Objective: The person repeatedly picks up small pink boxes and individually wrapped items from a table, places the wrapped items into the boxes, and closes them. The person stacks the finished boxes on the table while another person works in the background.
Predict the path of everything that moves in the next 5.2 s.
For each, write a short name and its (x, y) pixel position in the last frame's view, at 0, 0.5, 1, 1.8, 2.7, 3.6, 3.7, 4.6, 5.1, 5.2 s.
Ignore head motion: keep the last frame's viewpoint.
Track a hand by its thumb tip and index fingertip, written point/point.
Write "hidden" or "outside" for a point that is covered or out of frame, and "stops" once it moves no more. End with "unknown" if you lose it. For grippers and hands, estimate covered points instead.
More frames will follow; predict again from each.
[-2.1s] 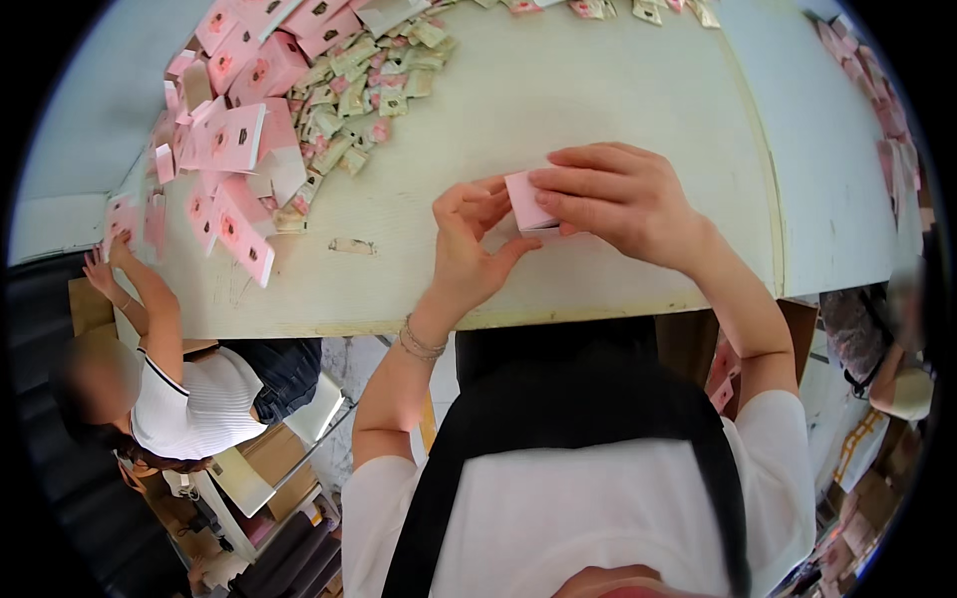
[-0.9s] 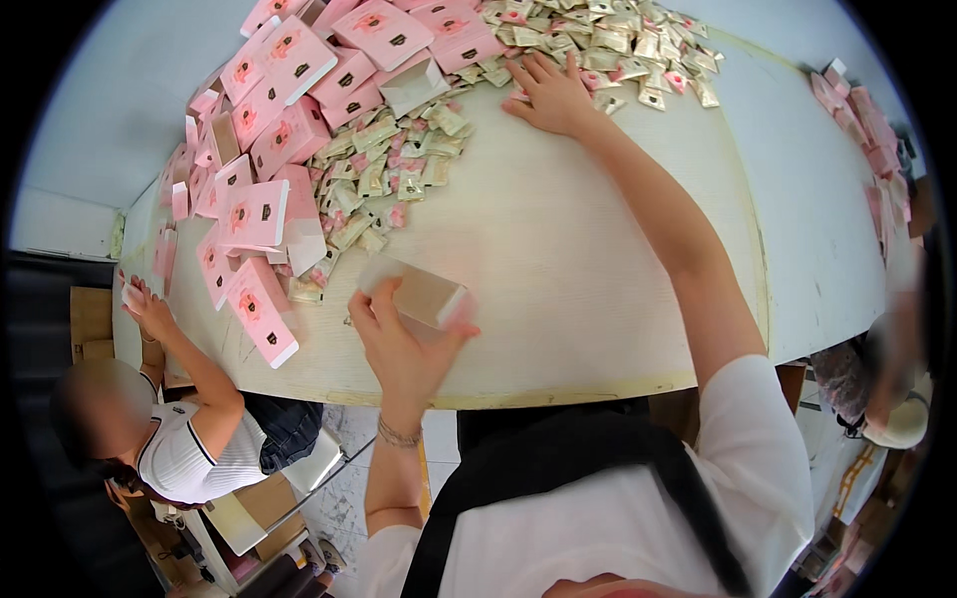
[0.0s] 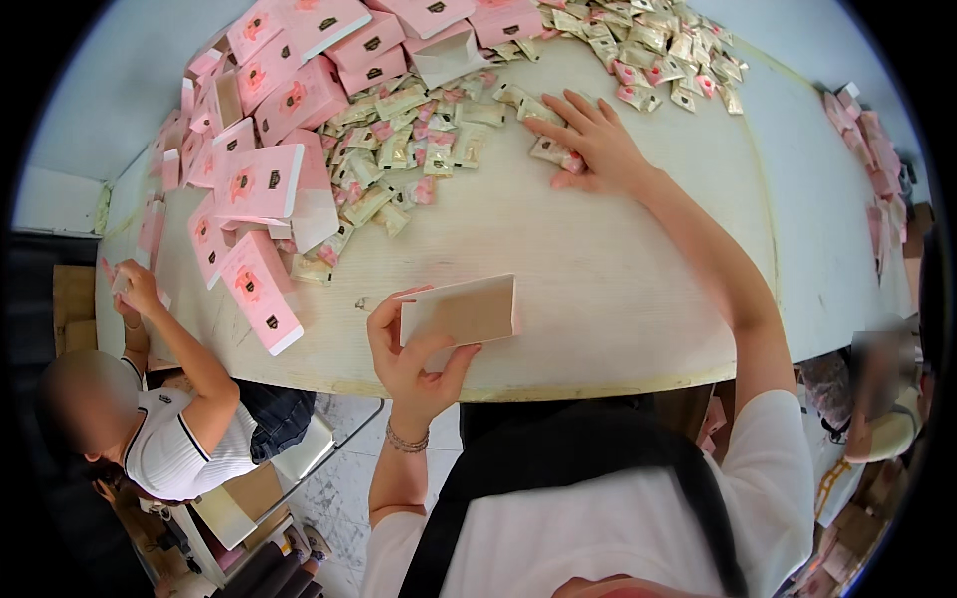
small pink box: (461, 311) (468, 312) (495, 300) (563, 265) (572, 287) (773, 408) hidden hidden hidden hidden
small pink box: hidden hidden hidden hidden hidden hidden hidden (448, 285) (546, 236) (575, 238)
handful of wrapped packets: (556, 142) (575, 175) (598, 201) (576, 277) hidden hidden hidden hidden hidden hidden
handful of wrapped packets: hidden hidden hidden hidden hidden hidden hidden (540, 119) (652, 166) (649, 212)
left hand: (478, 341)/(454, 338) (493, 340)/(403, 301) (508, 337)/(467, 315) (564, 315)/(532, 297) (558, 315)/(517, 291) (514, 25)/(556, 6) (506, 26)/(542, 1) (460, 313)/(411, 294) (539, 297)/(497, 239) (557, 301)/(529, 242)
right hand: (552, 183)/(533, 117) (598, 200)/(583, 122) (562, 206)/(568, 192) (581, 304)/(586, 285) (588, 309)/(577, 280) (771, 407)/(776, 397) (789, 357)/(796, 344) (520, 141)/(510, 103) (651, 155)/(653, 114) (642, 216)/(655, 183)

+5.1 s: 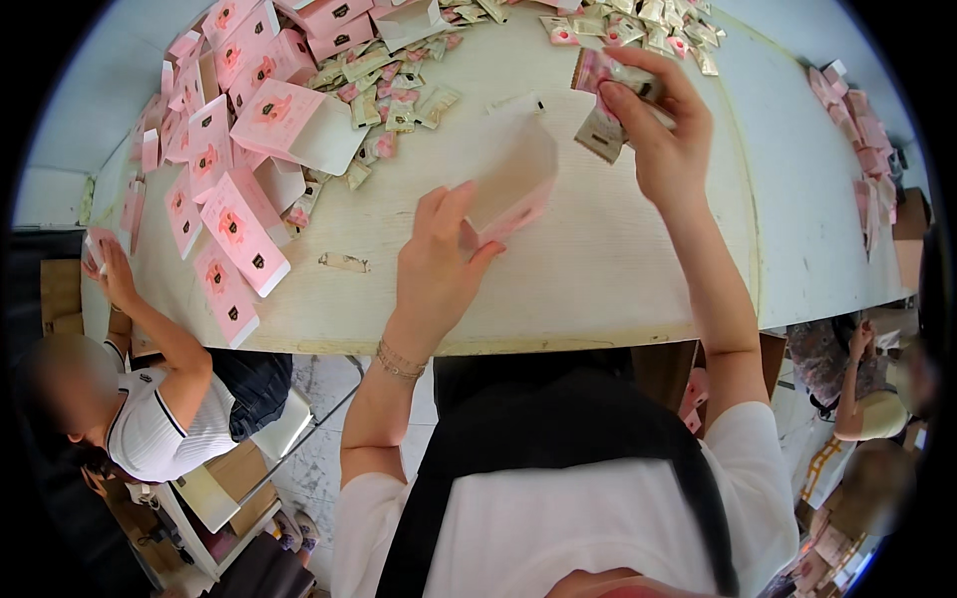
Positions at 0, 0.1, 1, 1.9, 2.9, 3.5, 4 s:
small pink box: (505, 182) (534, 182) (551, 205) (538, 231) (782, 318) hidden hidden
small pink box: (293, 124) (293, 124) (293, 124) (293, 124) (301, 128) (420, 199) (412, 240)
handful of wrapped packets: (607, 102) (592, 127) (539, 223) hidden hidden hidden hidden
handful of wrapped packets: hidden hidden hidden hidden hidden (596, 24) (508, 83)
left hand: (502, 246)/(454, 185) (520, 249)/(485, 185) (522, 266)/(510, 222) (525, 270)/(464, 225) (273, 154)/(311, 74) (479, 246)/(410, 182) (475, 274)/(427, 251)
right hand: (606, 91)/(605, 52) (587, 135)/(593, 95) (604, 166)/(604, 95) (571, 230)/(552, 209) (787, 313)/(800, 294) (561, 37)/(566, 21) (484, 106)/(481, 62)

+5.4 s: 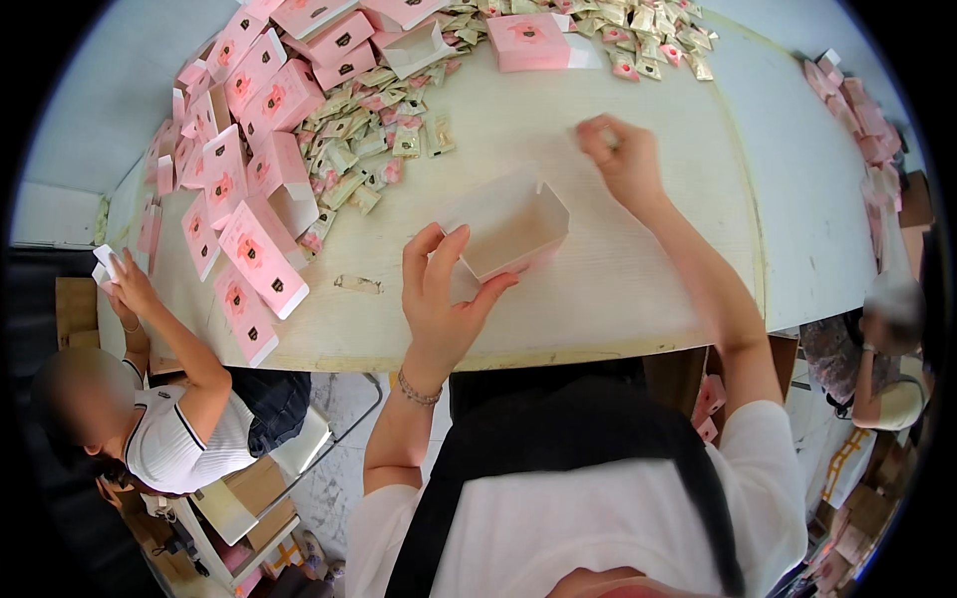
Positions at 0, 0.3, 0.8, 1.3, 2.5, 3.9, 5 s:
small pink box: (508, 232) (529, 207) (552, 229) (555, 249) (806, 351) hidden hidden
small pink box: (534, 42) (534, 42) (534, 42) (534, 42) (534, 42) (434, 239) (381, 310)
handful of wrapped packets: (601, 139) (534, 229) (544, 242) (552, 253) hidden hidden hidden
handful of wrapped packets: hidden hidden hidden hidden hidden (528, 180) (482, 244)
left hand: (513, 273)/(461, 227) (549, 271)/(506, 218) (547, 277)/(509, 234) (538, 281)/(516, 240) (581, 181)/(577, 124) (461, 267)/(438, 243) (421, 315)/(388, 295)
right hand: (577, 137)/(581, 139) (505, 236)/(530, 211) (543, 277)/(548, 249) (579, 263)/(547, 218) (803, 358)/(819, 334) (535, 198)/(516, 141) (496, 296)/(475, 233)

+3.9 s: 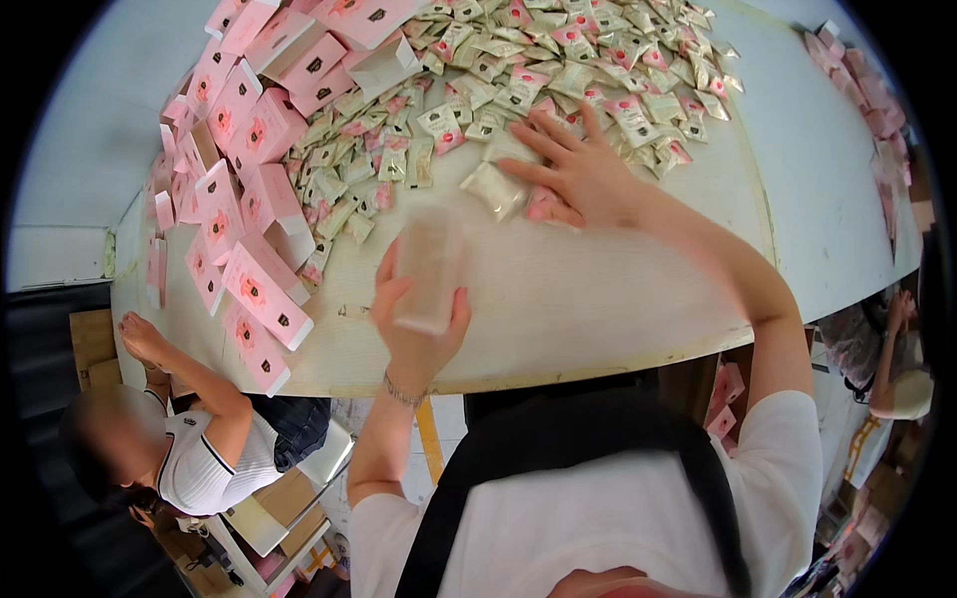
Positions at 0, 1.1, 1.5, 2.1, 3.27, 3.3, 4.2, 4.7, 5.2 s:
small pink box: (428, 269) (386, 338) (396, 343) (409, 315) (512, 255) (513, 256) (545, 280) (546, 292) (545, 293)
handful of wrapped packets: (523, 191) (479, 266) (475, 270) (470, 276) (499, 300) (501, 302) (544, 300) hidden hidden
left hand: (460, 290)/(433, 270) (424, 340)/(389, 323) (428, 345)/(389, 325) (447, 346)/(404, 342) (538, 303)/(505, 271) (538, 300)/(508, 267) (539, 332)/(514, 298) (542, 330)/(471, 300) (529, 330)/(521, 248)
right hand: (532, 210)/(508, 152) (498, 317)/(471, 256) (420, 168)/(392, 152) (481, 300)/(447, 245) (483, 328)/(493, 290) (484, 319)/(492, 284) (568, 302)/(530, 265) (560, 321)/(539, 293) (582, 315)/(548, 304)

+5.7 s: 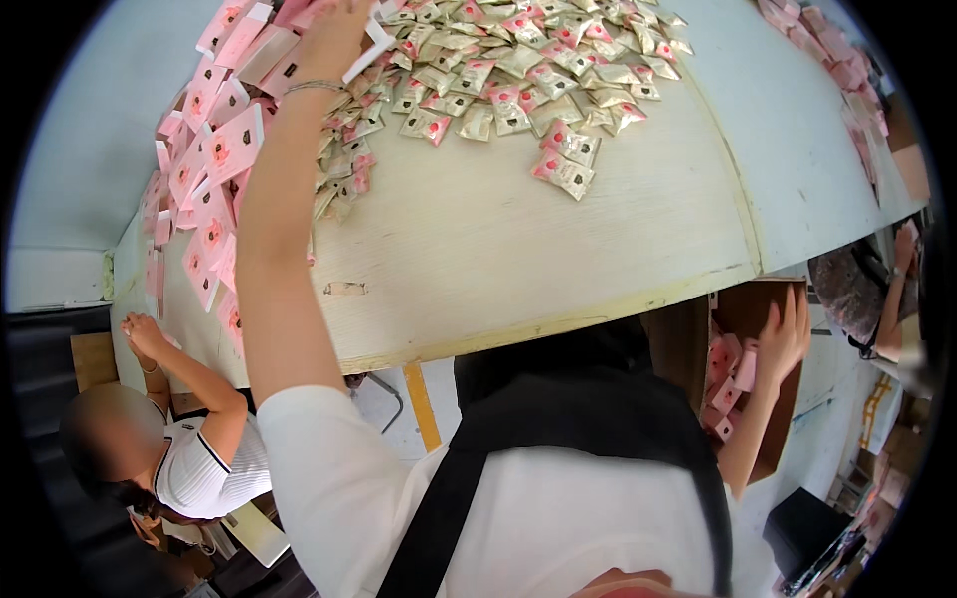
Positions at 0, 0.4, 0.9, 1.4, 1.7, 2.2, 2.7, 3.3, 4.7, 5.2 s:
small pink box: (363, 37) (372, 67) (371, 196) (379, 302) (383, 292) (392, 293) (503, 202) (529, 220) (516, 237) (755, 373)
small pink box: hidden hidden (391, 94) (391, 94) (391, 94) (391, 94) (391, 94) (391, 94) (391, 94) (414, 99)
handful of wrapped packets: (567, 160) (565, 205) (387, 179) (399, 215) (395, 199) (488, 233) (472, 224) (500, 238) hidden hidden
left hand: (350, 23)/outside (376, 73)/(382, 41) (275, 27)/(273, 4) (322, 293)/(301, 268) (350, 297)/(300, 271) (400, 326)/(353, 321) (516, 277)/(470, 257) (495, 271)/(483, 238) (507, 280)/(475, 247) (406, 74)/(434, 63)
right hand: (779, 307)/(790, 288) (546, 229)/(539, 208) (384, 202)/(380, 184) (397, 246)/(366, 204) (384, 223)/(368, 170) (473, 256)/(462, 238) (457, 239)/(460, 216) (521, 227)/(470, 191) (513, 260)/(467, 250) (779, 311)/(780, 292)

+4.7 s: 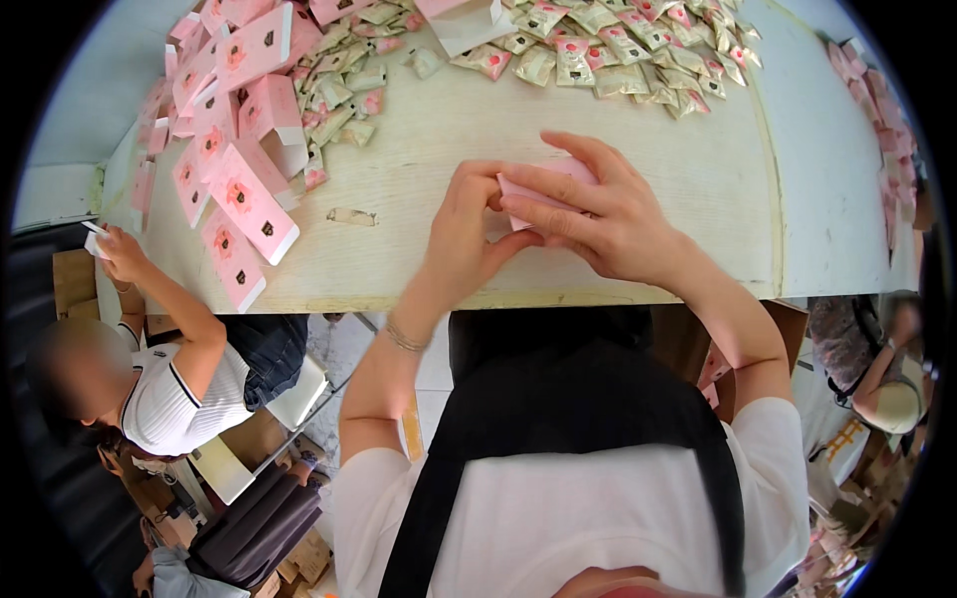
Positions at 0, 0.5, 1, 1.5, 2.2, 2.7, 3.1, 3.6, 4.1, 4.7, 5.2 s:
small pink box: (541, 194) (748, 387) hidden hidden hidden hidden hidden hidden hidden hidden hidden
small pink box: (464, 18) (467, 27) (378, 198) (429, 250) (396, 276) (408, 241) (503, 169) (502, 154) (533, 173) (519, 182) (528, 187)
handful of wrapped packets: hidden hidden (546, 138) (428, 90) (382, 160) (482, 144) (541, 207) (510, 168) (512, 179) hidden hidden
left hand: (539, 239)/(514, 196) outside (329, 186)/(326, 180) (453, 285)/(374, 220) (437, 312)/(372, 260) (436, 277)/(371, 240) (503, 216)/(472, 168) (523, 218)/(496, 166) (520, 224)/(462, 161) (519, 222)/(496, 170) (535, 231)/(475, 149)
right hand: (556, 219)/(513, 197) (783, 333)/(788, 316) (531, 175)/(523, 135) (426, 111)/(382, 77) (400, 166)/(341, 173) (509, 178)/(467, 160) (482, 221)/(508, 196) (504, 190)/(513, 164) (502, 247)/(507, 210) (570, 238)/(522, 184) (550, 206)/(518, 183)

